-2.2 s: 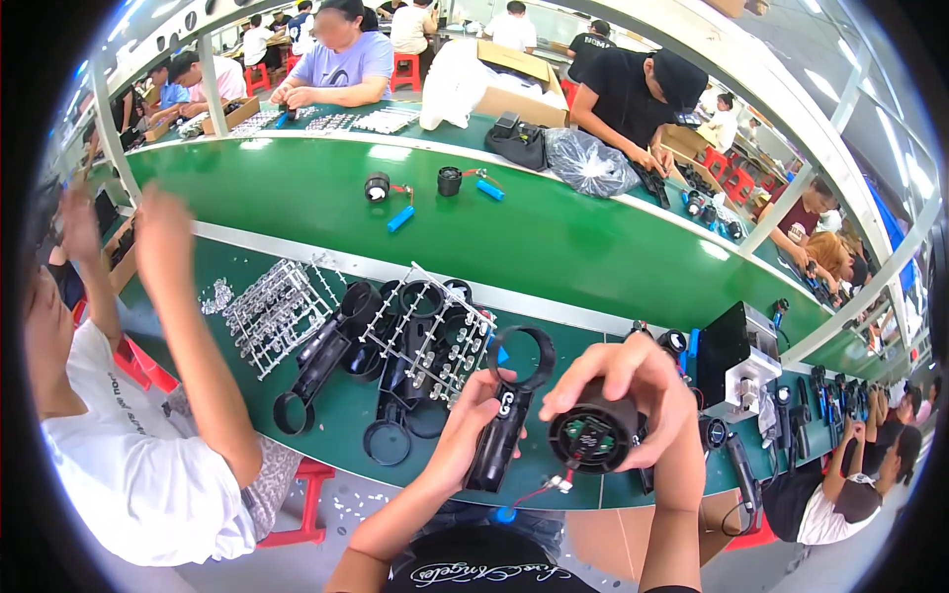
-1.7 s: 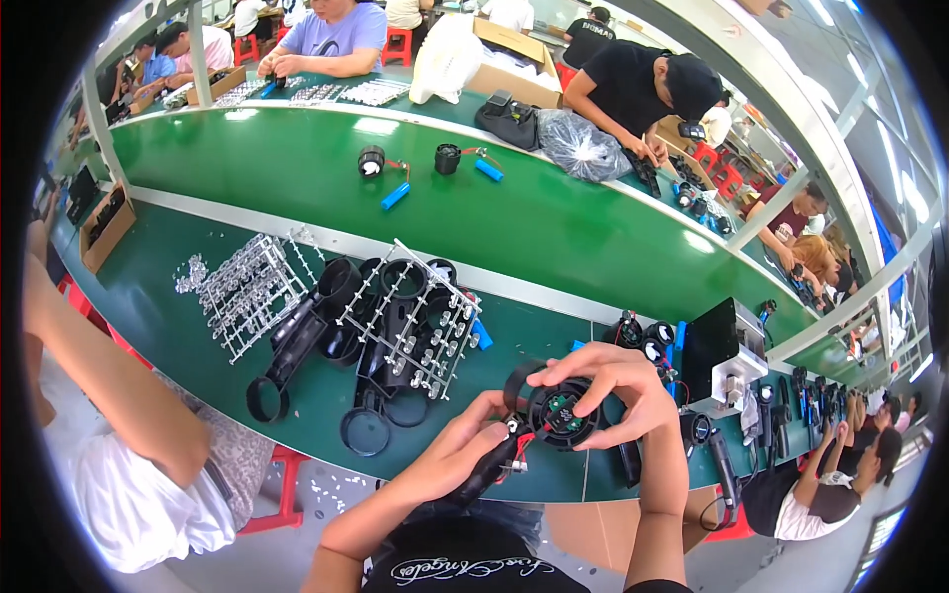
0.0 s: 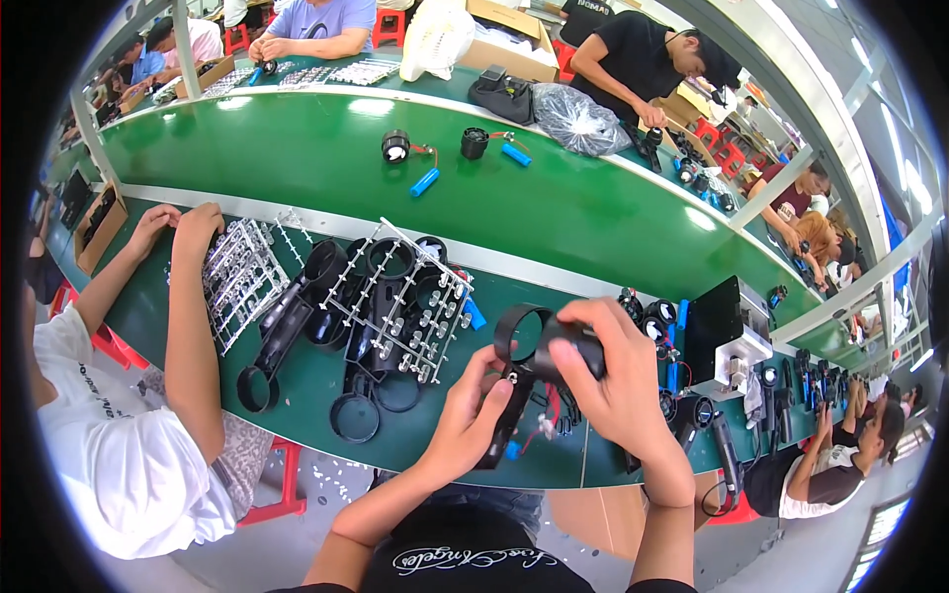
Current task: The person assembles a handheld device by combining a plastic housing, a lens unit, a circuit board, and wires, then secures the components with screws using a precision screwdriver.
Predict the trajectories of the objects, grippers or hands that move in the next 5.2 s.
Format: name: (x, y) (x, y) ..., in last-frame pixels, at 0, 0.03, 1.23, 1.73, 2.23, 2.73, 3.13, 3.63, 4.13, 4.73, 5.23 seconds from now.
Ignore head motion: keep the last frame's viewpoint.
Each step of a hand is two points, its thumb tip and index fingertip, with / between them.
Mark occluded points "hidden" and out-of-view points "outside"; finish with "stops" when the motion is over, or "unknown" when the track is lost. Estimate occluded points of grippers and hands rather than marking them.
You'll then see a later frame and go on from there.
black ring-topped handle housing: (513, 385) (516, 387) (524, 400) (526, 397) (525, 405) (515, 402) (506, 399) (503, 404) (477, 377) (469, 399) (459, 421)
round black fan unit with wired board and battery: (569, 353) (565, 346) (549, 339) (555, 345) (554, 357) (536, 349) (519, 347) (521, 356) (484, 325) (484, 358) (475, 370)
round black fan unit with wired board and battery: (394, 147) (394, 147) (394, 147) (394, 147) (394, 147) (394, 147) (394, 147) (394, 147) (394, 147) (528, 140) (696, 247)
left hand: (506, 383)/(512, 348) (509, 383)/(514, 350) (516, 373)/(528, 352) (519, 372)/(535, 351) (518, 393)/(526, 354) (506, 385)/(513, 356) (497, 391)/(496, 352) (495, 400)/(500, 361) (454, 353)/(482, 344) (476, 384)/(470, 339) (462, 398)/(466, 364)
right hand: (554, 358)/(563, 317) (550, 351)/(561, 311) (529, 351)/(562, 315) (556, 352)/(563, 291) (540, 365)/(528, 325) (548, 363)/(556, 315) (524, 403)/(537, 389) (515, 419)/(515, 406) (545, 289)/(549, 258) (509, 169)/(523, 134) (672, 281)/(684, 232)

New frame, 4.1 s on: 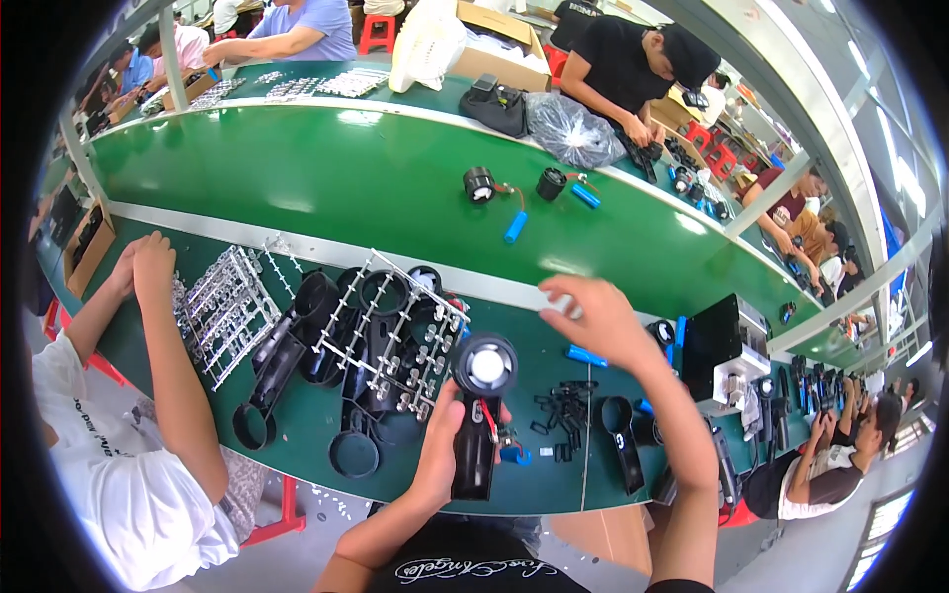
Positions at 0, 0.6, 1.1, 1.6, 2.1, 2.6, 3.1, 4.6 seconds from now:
black ring-topped handle housing: (479, 418) (470, 439) (462, 460) (491, 468) (512, 483) (508, 464) (509, 445) (534, 466)
round black fan unit with wired board and battery: (485, 365) (485, 396) (476, 409) (509, 419) (531, 447) (519, 417) (519, 400) (548, 415)
round black fan unit with wired board and battery: (479, 184) (524, 166) (699, 284) (698, 359) (686, 365) stops
left hand: (455, 398)/(482, 381) (478, 424)/(469, 375) (464, 439)/(466, 401) (502, 444)/(497, 408) (523, 481)/(499, 418) (510, 443)/(500, 407) (514, 424)/(499, 395) (537, 449)/(523, 408)
right hand: (545, 320)/(549, 287) (506, 190)/(520, 151) (674, 310)/(688, 258) (676, 368)/(690, 330) (559, 459)/(555, 393) (563, 432)/(573, 377) (528, 464)/(541, 446) (553, 471)/(571, 469)

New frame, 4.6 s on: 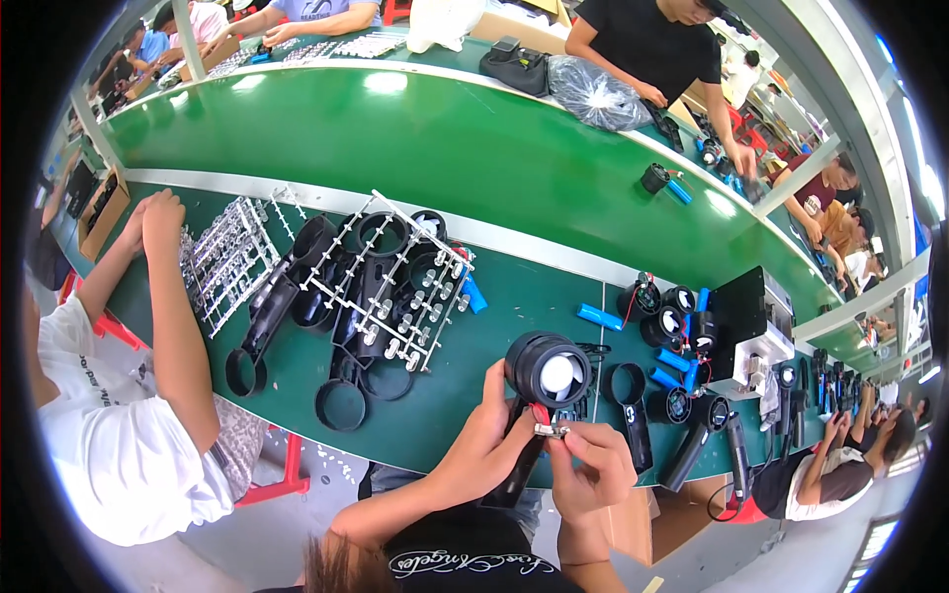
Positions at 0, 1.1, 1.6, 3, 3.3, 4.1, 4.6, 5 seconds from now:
black ring-topped handle housing: (529, 427) (554, 448) hidden (561, 439) (559, 441) (546, 450) (519, 423) (489, 408)
round black fan unit with wired board and battery: (549, 371) (573, 379) hidden (575, 345) (573, 350) (546, 365) (529, 357) (503, 341)
left hand: (534, 407)/(522, 361) (549, 464)/(527, 379) unknown
right hand: (550, 435)/(569, 432) (576, 452)/(592, 457) (571, 450)/(588, 455) (592, 410)/(599, 396) (588, 418)/(598, 402) (560, 440)/(573, 435) (547, 439)/(568, 415) (504, 463)/(520, 429)

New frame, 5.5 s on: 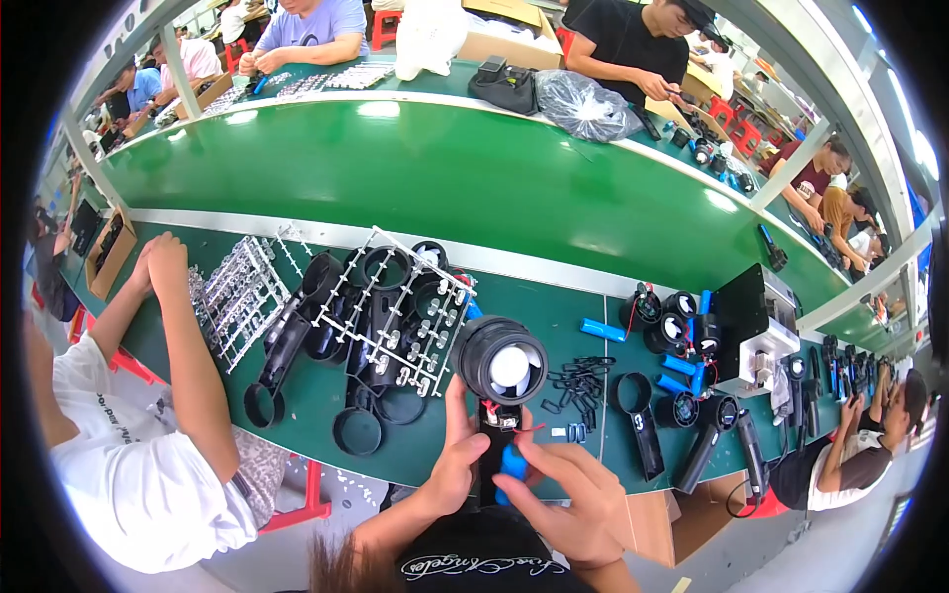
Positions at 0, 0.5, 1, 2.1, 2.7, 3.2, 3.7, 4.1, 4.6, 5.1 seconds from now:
black ring-topped handle housing: (500, 423) (514, 401) (578, 204) (625, 205) stops
round black fan unit with wired board and battery: (501, 362) (491, 345) (568, 180) (618, 181) stops
black ring-topped handle housing: (276, 368) (276, 368) (276, 368) (271, 331) (488, 442) (477, 458) (504, 368) (534, 361) (540, 371) (538, 370)
small black plastic clip: hidden hidden hidden hidden hidden hidden (573, 387) (552, 379) (550, 382) hidden
left hand: (486, 436)/(472, 358) (506, 417)/(482, 357) (509, 467)/(531, 432) (283, 339)/(260, 315) (502, 445)/(481, 437) (459, 484)/(446, 451) (492, 402)/(507, 378) (534, 393)/(538, 360) (536, 411)/(541, 373) (534, 404)/(541, 376)
right hand: (503, 485)/(528, 446) (513, 463)/(545, 405) (574, 224)/(594, 217) (471, 337)/(456, 315) outside (565, 392)/(560, 374) (588, 378)/(586, 363) (570, 386)/(566, 370) (538, 402)/(553, 390) (538, 391)/(545, 370)

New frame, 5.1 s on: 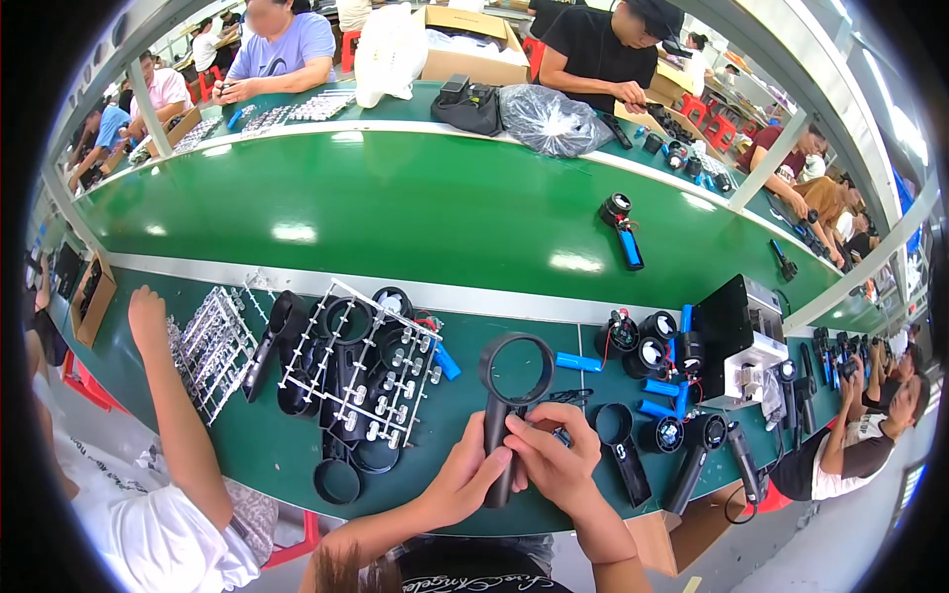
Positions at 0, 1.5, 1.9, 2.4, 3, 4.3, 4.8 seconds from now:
black ring-topped handle housing: (507, 415) (531, 487) (355, 406) (401, 377) (398, 372) (487, 403) (499, 410)
plastic sprue of silver buttons: (362, 362) (362, 362) (367, 352) (373, 338) (365, 343) (363, 358) (363, 358)
left hand: (505, 449)/(512, 419) (537, 518)/(531, 467) (397, 429)/(373, 386) (421, 398)/(406, 353) (421, 390)/(411, 351) (473, 409)/(509, 399) (486, 420)/(512, 402)
right hand: (509, 436)/(513, 418) (481, 433)/(473, 418) (447, 360)/(450, 350) (455, 370)/(457, 363) (460, 371)/(457, 369) (546, 433)/(546, 408) (535, 447)/(532, 428)

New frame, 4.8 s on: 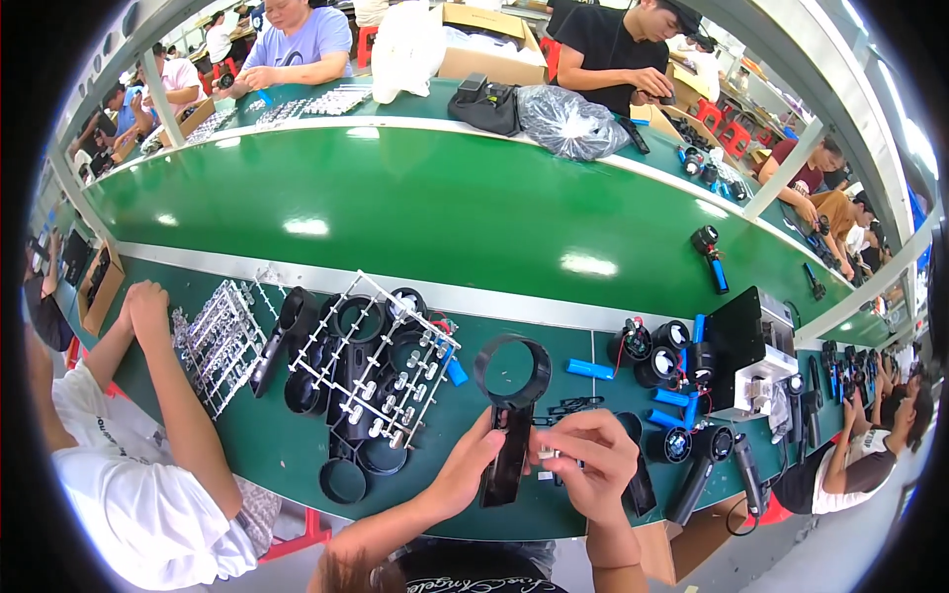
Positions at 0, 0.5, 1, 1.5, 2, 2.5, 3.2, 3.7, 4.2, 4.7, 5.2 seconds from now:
black ring-topped handle housing: (510, 417) (515, 424) (515, 425) (514, 423) (515, 424) (513, 422) (511, 420) (505, 420) (487, 411) (491, 409) (443, 410)
small silver button: (546, 451) (524, 434) (515, 426) (512, 426) (512, 427) (510, 425) hidden hidden (485, 406) (489, 405) (440, 407)
round black fan unit with wired board and battery: (632, 342) (632, 342) (632, 342) (632, 342) (632, 342) (632, 342) (632, 342) (632, 342) (631, 345) (619, 316) (493, 453)
left hand: (498, 427)/(523, 408) (504, 448)/(520, 415) (505, 447)/(518, 409) (512, 449)/(517, 421) (518, 449)/(527, 422) (518, 450)/(519, 416) (520, 449)/(519, 407) (506, 452)/(504, 388) (495, 427)/(496, 381) (504, 428)/(501, 382) (449, 436)/(433, 378)
right hand: (545, 455)/(544, 436) (528, 452)/(528, 450) (531, 450)/(524, 439) (531, 447)/(523, 439) (520, 442)/(531, 431) (524, 439)/(528, 426) (524, 438)/(527, 420) (518, 432)/(523, 426) (635, 372)/(636, 331) (615, 351)/(624, 312) (489, 499)/(506, 441)

